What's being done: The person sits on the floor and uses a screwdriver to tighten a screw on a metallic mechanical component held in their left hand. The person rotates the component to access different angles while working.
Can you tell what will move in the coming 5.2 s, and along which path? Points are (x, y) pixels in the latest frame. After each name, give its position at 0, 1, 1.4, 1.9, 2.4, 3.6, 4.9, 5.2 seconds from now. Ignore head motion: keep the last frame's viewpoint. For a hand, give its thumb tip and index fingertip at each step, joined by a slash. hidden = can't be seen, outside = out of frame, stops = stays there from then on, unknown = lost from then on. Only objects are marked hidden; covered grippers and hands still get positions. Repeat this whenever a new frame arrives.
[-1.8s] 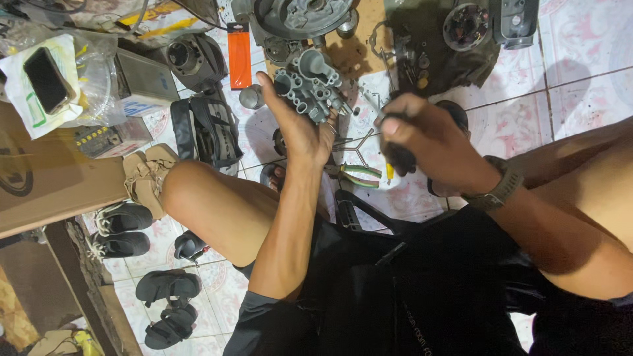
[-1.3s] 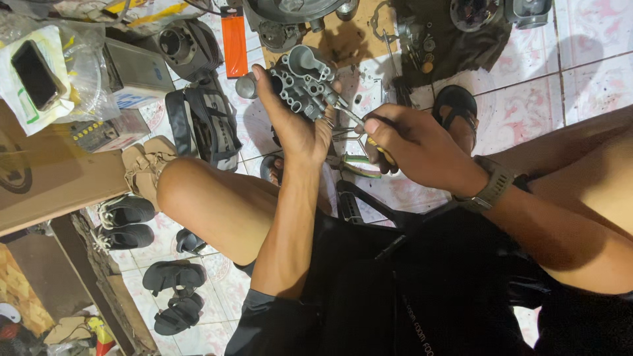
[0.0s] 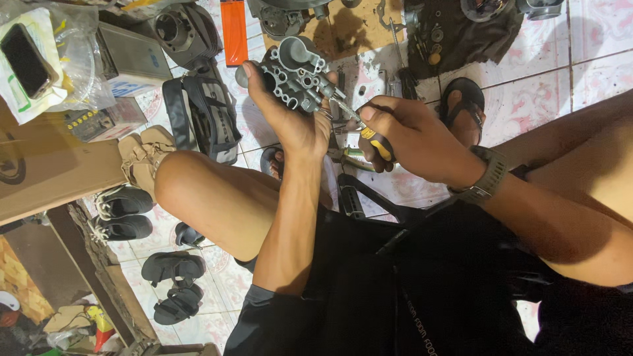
grey metal carburetor body: (294, 75) (300, 78) (291, 79) (289, 78) (287, 79) (307, 79) (330, 80) (331, 82)
yellow and black screwdriver: (364, 129) (367, 115) (359, 109) (367, 112) (368, 107) (382, 93) (378, 89) (375, 90)
left hand: (247, 72)/(288, 54) (266, 76)/(272, 68) (246, 85)/(280, 65) (245, 82)/(283, 63) (244, 84)/(281, 60) (258, 83)/(286, 47) (282, 77)/(297, 60) (286, 74)/(300, 58)
right hand: (363, 116)/(377, 143) (357, 123)/(379, 139) (367, 122)/(359, 110) (355, 130)/(361, 111) (362, 123)/(363, 107) (371, 110)/(381, 89) (367, 101)/(372, 70) (367, 99)/(361, 76)

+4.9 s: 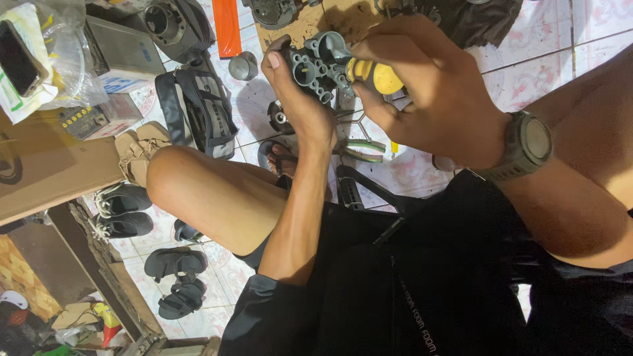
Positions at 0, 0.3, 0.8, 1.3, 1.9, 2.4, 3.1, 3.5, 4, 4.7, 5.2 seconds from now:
grey metal carburetor body: (321, 67) (323, 69) (342, 80) (345, 85) (343, 88) (338, 89) (331, 85) (334, 83) (338, 88) stops
yellow and black screwdriver: (368, 73) (366, 74) (388, 76) (396, 81) (380, 76) (353, 70) (348, 69) (350, 74) (355, 74) stops
left hand: (271, 64)/(286, 47) (275, 62)/(290, 45) (304, 70)/(333, 72) (309, 72)/(334, 73) (313, 69)/(325, 66) (311, 71)/(342, 64) (303, 68)/(336, 59) (308, 70)/(338, 63) (311, 71)/(346, 70) (310, 75)/(335, 72) (311, 74)/(338, 70)
right hand: (358, 86)/(361, 53) (358, 84)/(351, 59) (363, 60)/(354, 85) (372, 52)/(367, 93) (352, 80)/(356, 99) (340, 91)/(335, 52) (330, 93)/(330, 54) (336, 95)/(331, 54) (339, 87)/(335, 62) (340, 85)/(334, 54) (342, 89)/(336, 57)

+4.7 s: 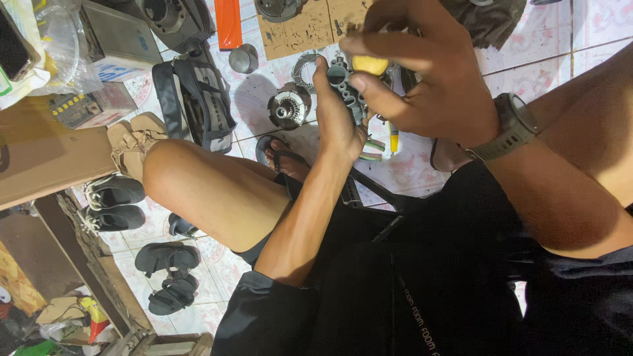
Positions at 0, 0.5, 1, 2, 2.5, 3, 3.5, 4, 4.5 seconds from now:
yellow and black screwdriver: (369, 64) (368, 63) (370, 57) (374, 53) (374, 59) (374, 52) (375, 57) (372, 57) (376, 49)
left hand: (318, 68)/(341, 67) (319, 67)/(343, 65) (318, 66)/(351, 68) (321, 65)/(357, 70) (320, 64)/(355, 70) (322, 66)/(360, 69) (321, 64)/(357, 67) (321, 66)/(349, 64) (322, 64)/(359, 69)
right hand: (353, 79)/(350, 46) (354, 83)/(351, 48) (368, 71)/(351, 36) (381, 68)/(355, 35) (349, 76)/(355, 51) (386, 68)/(355, 35) (359, 66)/(350, 48) (360, 73)/(349, 40) (389, 63)/(355, 23)

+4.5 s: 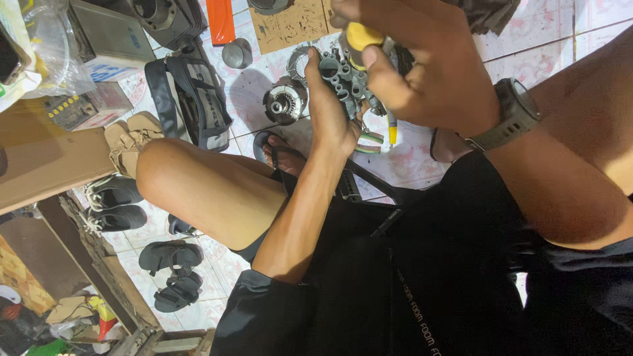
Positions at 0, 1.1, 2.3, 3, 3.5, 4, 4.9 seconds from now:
grey metal carburetor body: (343, 75) (341, 82) (339, 79) (339, 81) (335, 78) (333, 77) (330, 72)
yellow and black screwdriver: (362, 40) (365, 51) (358, 56) (359, 53) (356, 55) (358, 47) (362, 36)
left hand: (312, 57)/(350, 61) (312, 58)/(350, 67) (311, 61)/(347, 69) (311, 61)/(341, 61) (308, 59)/(345, 64) (309, 56)/(341, 51) (291, 57)/(328, 58)
right hand: (376, 54)/(338, 13) (337, 66)/(336, 39) (346, 77)/(333, 47) (351, 64)/(331, 39) (337, 77)/(330, 42) (342, 74)/(333, 32) (360, 62)/(353, 29)

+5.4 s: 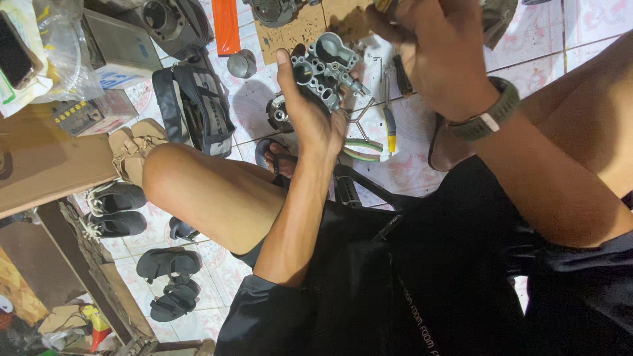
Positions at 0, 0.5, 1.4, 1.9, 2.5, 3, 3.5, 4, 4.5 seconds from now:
grey metal carburetor body: (325, 69) (359, 75) (308, 71) (329, 73) (324, 61) (295, 56) (286, 55) (275, 58) (278, 61)
yellow and black screwdriver: (384, 8) (343, 21) hidden hidden (437, 25) (386, 90) (369, 105) stops
left hand: (281, 59)/(322, 48) (405, 92)/(374, 65) (262, 60)/(299, 51) (293, 58)/(320, 50) (283, 49)/(330, 40) (248, 51)/(294, 36) (234, 55)/(283, 28) (225, 58)/(283, 26) (221, 65)/(281, 30)
right hand: (395, 27)/(410, 35) (368, 63)/(368, 28) (454, 36)/(459, 26) outside/(504, 18) outside (390, 93)/(376, 94) (370, 110)/(359, 107) (368, 98)/(365, 121) (367, 98)/(383, 125)

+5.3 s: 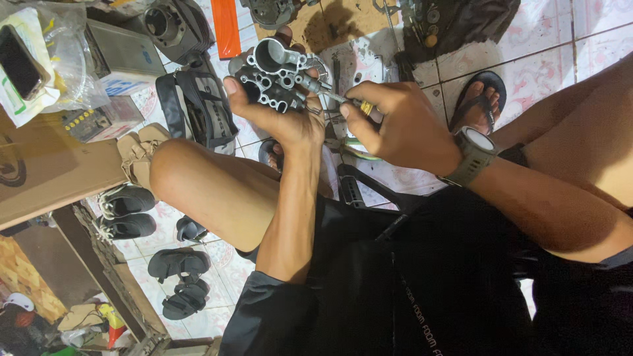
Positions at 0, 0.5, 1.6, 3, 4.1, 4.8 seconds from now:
grey metal carburetor body: (274, 74) (269, 70) (283, 55) (278, 55) (274, 57) (279, 58)
yellow and black screwdriver: (360, 105) (359, 96) (375, 80) (376, 71) (374, 69) (375, 77)
left hand: (230, 85)/(270, 49) (223, 81)/(260, 42) (236, 67)/(274, 34) (234, 73)/(273, 25) (232, 73)/(272, 27) (237, 77)/(275, 33)
right hand: (345, 116)/(348, 110) (356, 109)/(359, 99) (365, 97)/(371, 76) (371, 88)/(373, 68) (368, 93)/(373, 64) (366, 98)/(386, 70)

